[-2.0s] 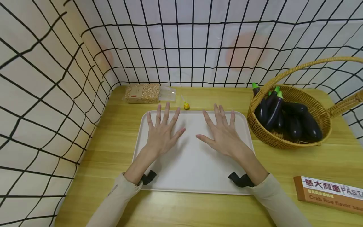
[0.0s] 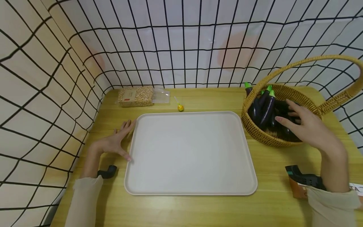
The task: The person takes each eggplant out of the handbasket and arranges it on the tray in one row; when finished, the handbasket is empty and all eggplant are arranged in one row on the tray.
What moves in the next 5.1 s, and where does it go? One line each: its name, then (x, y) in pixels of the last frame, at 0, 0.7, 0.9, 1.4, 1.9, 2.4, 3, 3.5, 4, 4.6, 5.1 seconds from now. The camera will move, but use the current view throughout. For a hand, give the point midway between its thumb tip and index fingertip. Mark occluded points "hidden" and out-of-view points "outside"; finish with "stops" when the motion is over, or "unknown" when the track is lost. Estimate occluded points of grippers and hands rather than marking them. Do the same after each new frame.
dark purple eggplant with green stem: (267, 110) (267, 110) (268, 110) (268, 111) (268, 110) (268, 109) (267, 108) (267, 107) (267, 105) (270, 105) (275, 107)
right hand: (283, 108) (278, 107) (275, 107) (272, 106) (271, 106) (272, 106) (270, 106) (273, 104) (272, 103) (277, 98) (281, 100)

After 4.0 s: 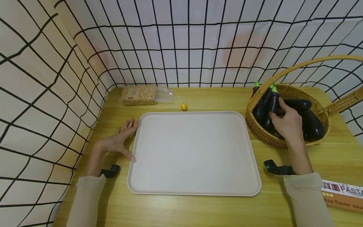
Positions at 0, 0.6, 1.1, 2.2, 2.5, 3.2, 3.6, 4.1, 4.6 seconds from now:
dark purple eggplant with green stem: (272, 106) (276, 106) (281, 108) (255, 140) (228, 136) (170, 131) (153, 133) (152, 132) (148, 134)
right hand: (278, 104) (282, 99) (287, 101) (252, 130) (225, 128) (170, 123) (154, 125) (151, 125) (148, 132)

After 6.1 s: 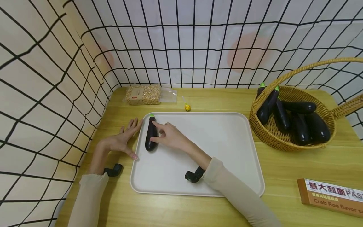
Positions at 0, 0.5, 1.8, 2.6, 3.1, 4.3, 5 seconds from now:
dark purple eggplant with green stem: (261, 100) (261, 100) (261, 100) (262, 103) (262, 103) (280, 110) (276, 141)
right hand: (154, 130) (189, 123) (272, 102) (267, 101) (267, 101) (285, 106) (281, 134)

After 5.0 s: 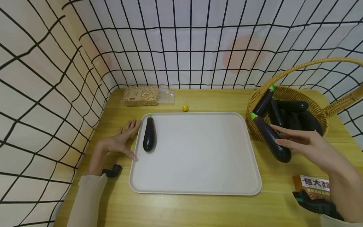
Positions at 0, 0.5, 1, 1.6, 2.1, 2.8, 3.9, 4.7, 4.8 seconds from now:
dark purple eggplant with green stem: (272, 139) (217, 140) (176, 131) (161, 132) stops
right hand: (276, 132) (218, 135) (177, 125) (163, 127) (163, 129) (160, 128) (165, 129) (242, 117) (252, 114)

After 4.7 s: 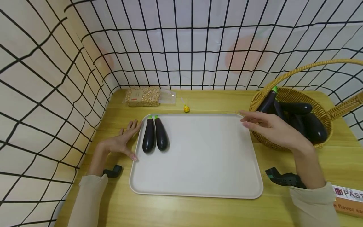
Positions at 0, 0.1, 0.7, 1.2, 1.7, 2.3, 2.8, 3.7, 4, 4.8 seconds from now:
dark purple eggplant with green stem: (267, 103) (267, 103) (267, 103) (267, 103) (265, 104) (265, 105) (264, 107) (269, 110) (273, 112) (280, 133)
right hand: (244, 118) (254, 116) (276, 105) (273, 103) (270, 103) (270, 103) (269, 106) (273, 104) (276, 107) (282, 128)

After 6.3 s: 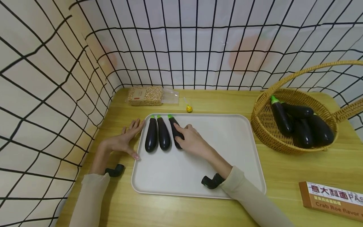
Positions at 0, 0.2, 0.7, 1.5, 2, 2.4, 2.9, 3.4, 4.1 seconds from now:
right hand: (177, 130) (175, 131) (173, 131) (171, 130) (176, 128) (206, 122) (262, 121) (284, 115) (283, 115)

